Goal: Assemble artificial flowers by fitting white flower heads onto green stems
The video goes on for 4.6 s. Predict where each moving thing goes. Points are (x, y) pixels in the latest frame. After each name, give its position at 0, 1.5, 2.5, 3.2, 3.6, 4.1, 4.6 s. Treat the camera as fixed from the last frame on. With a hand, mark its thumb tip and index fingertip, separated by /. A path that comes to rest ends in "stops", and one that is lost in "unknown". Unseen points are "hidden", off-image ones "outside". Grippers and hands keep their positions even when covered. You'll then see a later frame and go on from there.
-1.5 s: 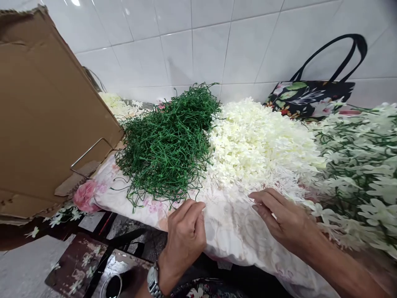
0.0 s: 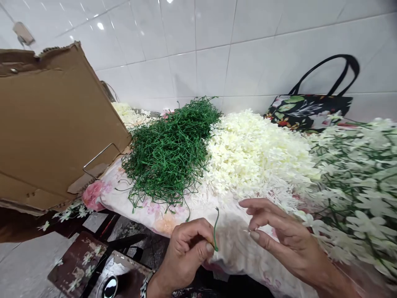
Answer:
green plastic stem: (215, 229) (209, 255) (208, 280) (209, 237) (215, 230) (223, 241) (221, 247)
white flower head: hidden hidden hidden hidden (227, 198) (232, 206) (232, 217)
white plastic stamen: (247, 231) hidden (230, 238) (256, 221) (256, 220) (241, 212) (240, 215)
left hand: (214, 241)/(213, 252) (211, 235)/(218, 232) (221, 234)/(224, 245) (216, 206)/(221, 206) (218, 198)/(229, 204) (233, 208)/(230, 209) (234, 215)/(233, 217)
right hand: (251, 227)/(252, 234) (247, 231)/(248, 236) (231, 237)/(229, 239) (255, 220)/(253, 225) (260, 220)/(257, 225) (250, 215)/(244, 215) (248, 218)/(241, 219)

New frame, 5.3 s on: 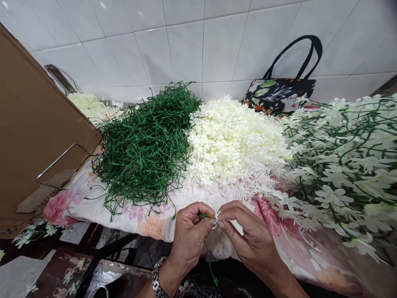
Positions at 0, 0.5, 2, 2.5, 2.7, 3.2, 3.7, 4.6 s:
green plastic stem: (207, 251) (207, 267) (226, 265) (221, 265) (217, 264) (214, 262) (215, 265) (215, 266)
white flower head: (215, 222) (215, 226) (228, 225) (226, 228) (224, 226) (220, 225) stops
white plastic stamen: (219, 218) (222, 226) hidden hidden hidden hidden hidden hidden
left hand: (218, 217)/(215, 220) (213, 222)/(214, 229) (225, 225)/(223, 230) (221, 224)/(222, 230) (218, 226)/(221, 235) (214, 223)/(219, 235) (214, 225)/(218, 239) (214, 225)/(217, 234)
right hand: (223, 219)/(220, 225) (221, 226)/(216, 227) (237, 225)/(234, 232) (236, 230)/(231, 238) (233, 230)/(227, 239) (228, 227)/(221, 232) (227, 227)/(222, 234) (225, 229)/(224, 228)

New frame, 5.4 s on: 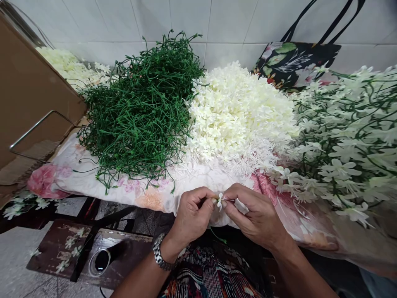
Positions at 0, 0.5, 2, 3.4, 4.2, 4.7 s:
green plastic stem: (211, 229) (212, 227) (211, 229) (197, 233) (203, 229) (200, 232)
white flower head: (220, 200) (220, 201) (214, 195) (210, 193) (207, 191) (209, 195)
left hand: (216, 199)/(220, 209) (214, 200)/(218, 213) (214, 197)/(211, 208) (206, 193)/(208, 202) stops
right hand: (227, 200)/(225, 206) (225, 202)/(220, 206) (224, 195)/(216, 201) (219, 189)/(215, 196) (216, 188)/(210, 195) (218, 193)/(214, 199)

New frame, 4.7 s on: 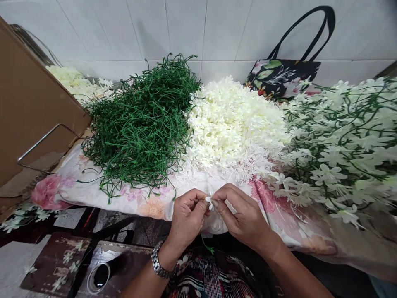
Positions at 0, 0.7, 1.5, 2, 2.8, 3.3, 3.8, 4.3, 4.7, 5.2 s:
green plastic stem: (202, 238) (201, 238) (201, 238) (206, 240) (204, 235) (205, 212) (202, 205) (190, 195) (192, 193) (200, 199)
white flower head: (209, 201) (211, 201) (210, 200) (212, 201) (207, 197) (200, 198) (192, 202) (185, 191) (186, 191) (196, 192)
white plastic stamen: hidden hidden hidden hidden hidden hidden hidden hidden (225, 171) (219, 196)
left hand: (207, 200)/(208, 207) (208, 202)/(209, 211) (208, 201)/(208, 208) (207, 202)/(210, 209) (204, 198)/(204, 204) (199, 195)/(197, 195) (208, 207)/(207, 209) (204, 188)/(199, 196) (205, 188)/(196, 194) (217, 193)/(210, 192)
right hand: (218, 199)/(214, 205) (217, 199)/(214, 207) (218, 200)/(214, 205) (217, 204)/(211, 198) (220, 201)/(215, 193) (220, 213)/(210, 215) (214, 208)/(200, 204) (229, 167)/(226, 174) (232, 169)/(229, 175) (223, 191)/(223, 197)

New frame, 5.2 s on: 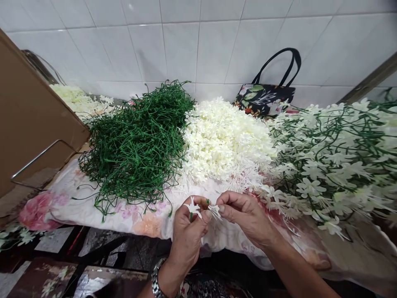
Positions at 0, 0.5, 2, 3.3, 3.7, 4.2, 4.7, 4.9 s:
green plastic stem: (196, 214) (195, 209) (209, 206) (192, 211) (197, 219) (198, 227) (196, 229) (197, 230)
white flower head: (192, 208) (192, 205) hidden (185, 211) (191, 217) (194, 226) (197, 226) (200, 227)
white flower head: hidden hidden (213, 208) (209, 213) (212, 221) (223, 221) (216, 221) (216, 220)
white plastic stamen: (215, 211) (211, 210) (224, 214) hidden hidden hidden hidden hidden
left hand: (212, 209)/(206, 207) (207, 210)/(202, 206) (200, 209)/(211, 209) (207, 211)/(202, 214) (211, 217)/(207, 221) (210, 219)/(215, 224) (207, 222)/(213, 226) (206, 224)/(214, 228)
right hand: (218, 206)/(219, 212) (215, 208)/(215, 214) (233, 216)/(228, 221) (214, 221)/(212, 209) (218, 221)/(211, 220) (228, 219)/(227, 226) (226, 219)/(220, 227) (227, 220)/(220, 225)

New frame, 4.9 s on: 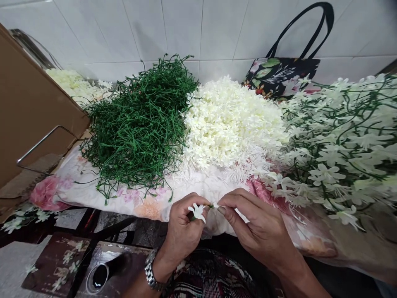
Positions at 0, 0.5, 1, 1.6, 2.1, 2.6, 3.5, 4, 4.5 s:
green plastic stem: (195, 215) (194, 214) (193, 210) (191, 206) (193, 209) (193, 208) (187, 204) stops
white flower head: (198, 212) (199, 208) (198, 203) (194, 199) (197, 203) (197, 201) (187, 197) (191, 199) (189, 200)
white flower head: (215, 206) (211, 204) (206, 201) (210, 198) (212, 203) (209, 202) (208, 201) stops
left hand: (204, 210)/(212, 213) (200, 212)/(209, 215) (199, 210)/(201, 215) (202, 204)/(204, 207) (203, 204)/(208, 209) (201, 205)/(206, 210) (203, 202)/(201, 208) (204, 204)/(202, 210) (203, 206)/(203, 210)
right hand: (227, 206)/(219, 211) (221, 204)/(215, 212) (216, 201)/(210, 207) (213, 204)/(210, 192) (221, 202)/(213, 206) (214, 199)/(210, 203) (221, 204)/(216, 198) (215, 203)/(209, 209) (213, 202)/(206, 207)

